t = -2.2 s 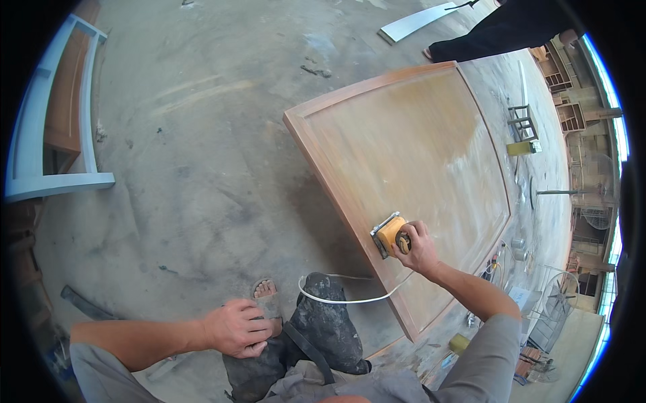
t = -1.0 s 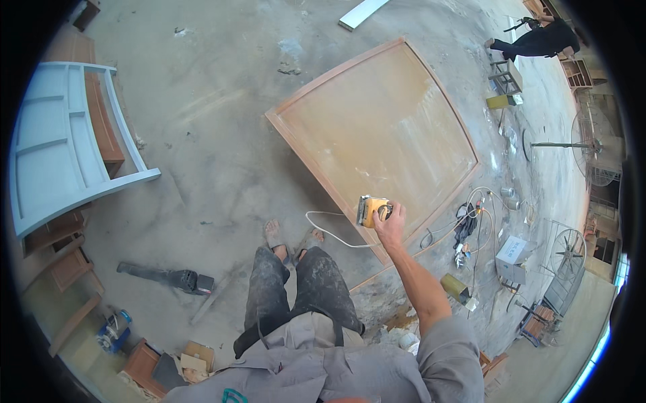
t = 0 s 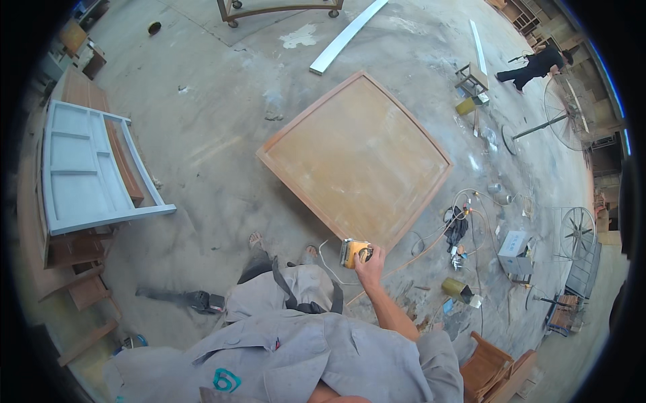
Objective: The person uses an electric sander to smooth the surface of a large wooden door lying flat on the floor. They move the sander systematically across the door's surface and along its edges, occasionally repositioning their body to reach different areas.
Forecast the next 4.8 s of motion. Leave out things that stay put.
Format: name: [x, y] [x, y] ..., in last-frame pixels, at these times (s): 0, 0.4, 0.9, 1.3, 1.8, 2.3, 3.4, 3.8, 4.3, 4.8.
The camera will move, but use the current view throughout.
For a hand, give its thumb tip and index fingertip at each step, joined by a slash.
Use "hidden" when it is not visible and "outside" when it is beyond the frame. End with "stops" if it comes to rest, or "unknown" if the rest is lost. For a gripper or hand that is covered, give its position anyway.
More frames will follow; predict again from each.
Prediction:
yellow electric palm sander: [355, 254] [343, 256] [315, 205] [323, 194] [317, 197] [288, 170] [304, 135] [298, 142] [282, 156] [289, 151]
left hand: [225, 352]/[227, 348] [183, 319]/[189, 320] [201, 230]/[197, 224] [207, 218]/[200, 204] [205, 176]/[203, 168] [204, 158]/[203, 155] [205, 163]/[202, 162] stops
right hand: [358, 254]/[371, 246] [344, 256]/[359, 251] [313, 207]/[327, 203] [318, 196]/[331, 194] [311, 199]/[324, 200] [281, 170]/[292, 170] [299, 138]/[310, 135] [293, 143]/[304, 141] [276, 157]/[285, 155] [282, 154]/[292, 150]

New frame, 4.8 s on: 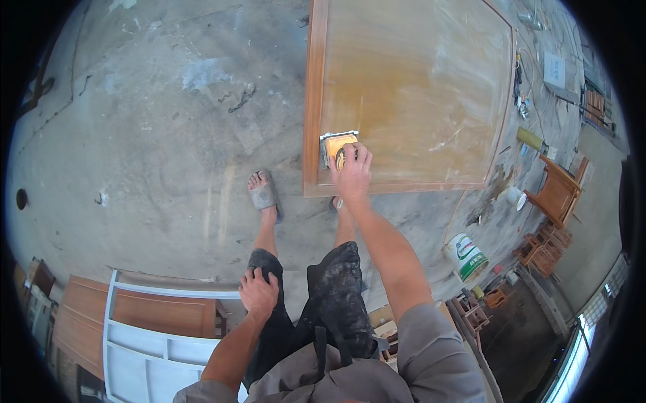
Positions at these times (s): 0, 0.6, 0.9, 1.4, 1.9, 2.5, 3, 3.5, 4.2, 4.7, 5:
yellow electric palm sander: [340, 149] [348, 72] [342, 86] [343, 60] [342, 123] [345, 73] [342, 136] [335, 171] [371, 159] [357, 141] [400, 137]
right hand: [333, 159]/[346, 146] [346, 75]/[360, 60] [336, 91]/[352, 75] [341, 62]/[358, 48] [333, 131]/[349, 117] [341, 79]/[359, 64] [332, 145]/[347, 133] [327, 179]/[340, 171] [364, 160]/[383, 157] [347, 144]/[364, 136] [397, 136]/[415, 132]

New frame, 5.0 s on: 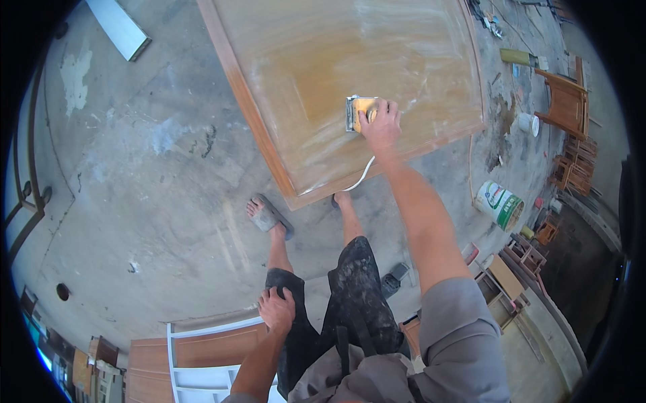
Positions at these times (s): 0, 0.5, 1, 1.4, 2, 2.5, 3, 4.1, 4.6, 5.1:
yellow electric palm sander: [362, 114] [291, 118] [354, 91] [291, 96] [370, 66] [292, 72] [316, 60] [278, 67] [288, 114] [298, 65]
left hand: [285, 291]/[275, 290] [287, 289]/[278, 290] [288, 290]/[278, 291] [290, 289]/[280, 290] [299, 287]/[288, 288] [304, 285]/[294, 287] [304, 284]/[293, 286] [312, 281]/[302, 284] [310, 282]/[301, 285] [307, 284]/[299, 286]
right hand: [359, 114]/[375, 102] [283, 126]/[293, 109] [351, 91]/[365, 78] [285, 101]/[296, 82] [368, 64]/[385, 51] [287, 76]/[299, 57] [312, 63]/[322, 44] [284, 73]/[275, 57] [291, 128]/[288, 111] [299, 70]/[304, 51]

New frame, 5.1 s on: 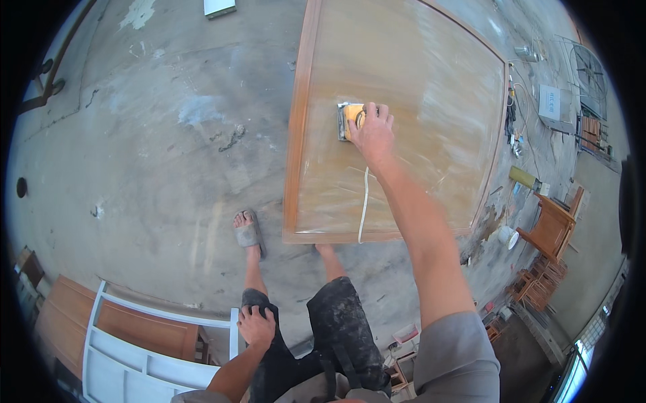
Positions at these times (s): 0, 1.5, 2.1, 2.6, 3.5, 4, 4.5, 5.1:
yellow electric palm sander: [353, 121] [407, 135] [346, 126] [435, 155] [334, 143] [417, 167] [342, 168] [375, 174]
left hand: [267, 311]/[257, 310] [263, 311]/[251, 309] [259, 307]/[248, 306] stops
right hand: [352, 125]/[365, 111] [407, 134]/[425, 130] [334, 133]/[348, 118] [434, 152]/[449, 151] [325, 149]/[339, 135] [416, 166]/[434, 164] [331, 174]/[348, 162] [367, 177]/[385, 168]

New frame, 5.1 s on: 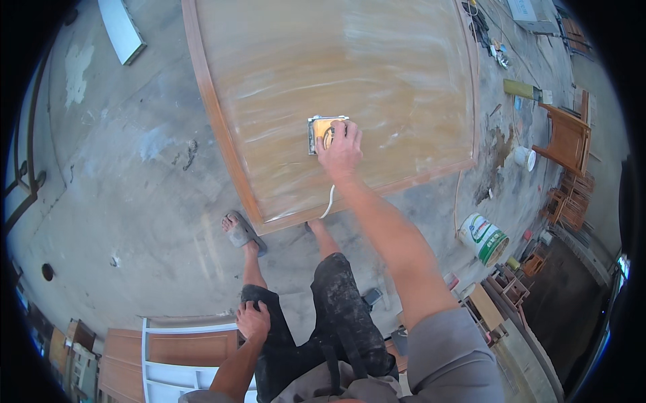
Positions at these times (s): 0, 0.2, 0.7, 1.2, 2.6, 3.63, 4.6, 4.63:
yellow electric palm sander: [326, 134] [370, 126] [335, 151] [277, 178] [234, 148] [236, 142] [221, 104] [221, 113]
right hand: [320, 140]/[333, 125] [370, 127]/[388, 117] [332, 162]/[342, 146] [293, 170]/[294, 164] [237, 155]/[242, 134] [239, 143]/[244, 122] [223, 104]/[229, 81] [224, 113]/[229, 90]

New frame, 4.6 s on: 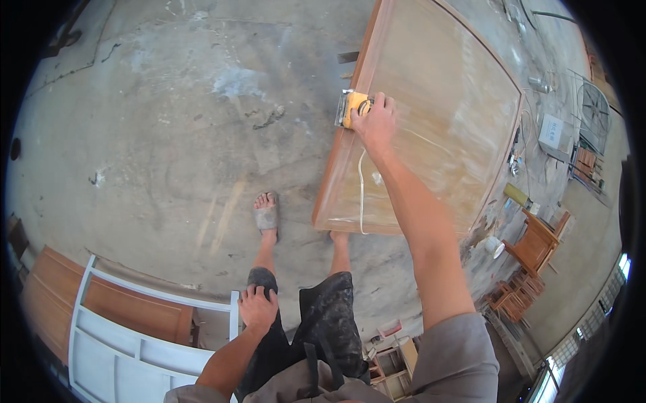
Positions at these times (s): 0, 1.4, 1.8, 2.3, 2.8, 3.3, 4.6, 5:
yellow electric palm sander: [353, 110] [357, 107] [313, 232] [344, 217] [381, 190] [379, 189] [367, 173] [408, 184]
left hand: [272, 292]/[262, 290] [273, 294]/[263, 291] [270, 292]/[259, 288] [263, 288]/[253, 283] [259, 290]/[249, 285] [271, 340]/[266, 331] [274, 366]/[275, 356] [265, 359]/[267, 350]
right hand: [356, 112]/[374, 99] [345, 115]/[342, 94] [294, 249]/[288, 241] [335, 223]/[352, 215] [375, 191]/[393, 189] [368, 190]/[387, 188] [356, 171]/[376, 172] [405, 183]/[419, 190]

